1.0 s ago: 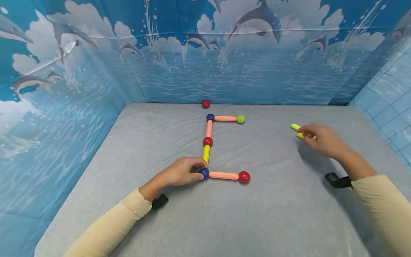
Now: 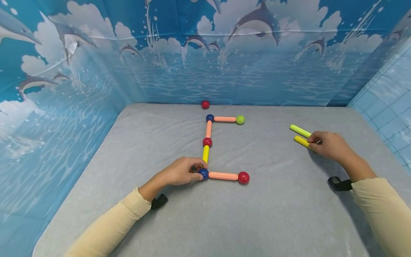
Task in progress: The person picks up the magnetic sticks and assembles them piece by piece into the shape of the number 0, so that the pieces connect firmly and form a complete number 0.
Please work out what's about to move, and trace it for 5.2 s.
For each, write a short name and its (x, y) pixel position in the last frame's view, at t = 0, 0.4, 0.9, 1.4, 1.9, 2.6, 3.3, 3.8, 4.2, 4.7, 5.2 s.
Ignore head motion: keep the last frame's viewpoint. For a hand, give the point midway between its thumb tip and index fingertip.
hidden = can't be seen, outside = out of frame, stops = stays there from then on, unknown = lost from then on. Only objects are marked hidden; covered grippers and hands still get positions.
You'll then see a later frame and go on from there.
yellow magnetic stick: (307, 144) (305, 145) (284, 144) (250, 145) (247, 150) (244, 156) stops
left hand: (211, 175) (211, 174) (211, 174) (211, 174) (212, 174) (211, 174) (203, 127) (206, 112) (209, 110) stops
right hand: (316, 144) (311, 143) (285, 138) (254, 139) (252, 143) (249, 150) stops

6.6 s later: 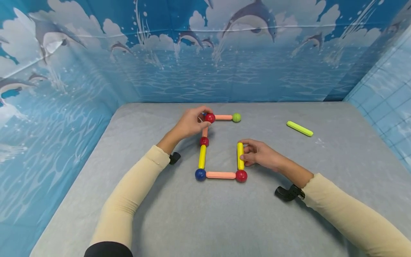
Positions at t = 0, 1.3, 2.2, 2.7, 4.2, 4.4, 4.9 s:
red magnetic ball: (210, 118) (222, 134) (234, 137) (237, 139) stops
left hand: (218, 119) (230, 135) (241, 138) (244, 139) (203, 157) (205, 149) (211, 142)

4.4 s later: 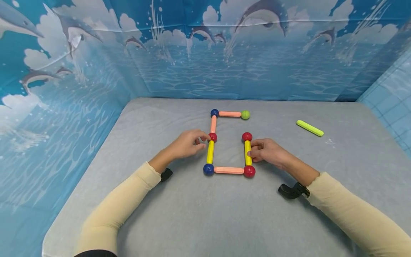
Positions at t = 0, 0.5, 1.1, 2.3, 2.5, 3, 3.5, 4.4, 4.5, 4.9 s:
lime green magnetic stick: (310, 128) (310, 128) (310, 128) (310, 127) (309, 127) (309, 129) (300, 130) (280, 122) (276, 121) (265, 118)
left hand: (215, 143) (221, 137) stops
right hand: (254, 149) (254, 149) (255, 149) (317, 125) (316, 125) (315, 127) (303, 127) (284, 115) (280, 114) (271, 111)

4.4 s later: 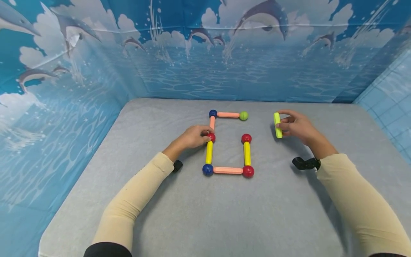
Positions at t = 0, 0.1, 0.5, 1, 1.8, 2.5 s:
lime green magnetic stick: (278, 125) (274, 124) (263, 120) (250, 120) (247, 123) (246, 124)
right hand: (282, 118) (279, 117) (269, 113) (257, 114) (253, 118) (252, 119)

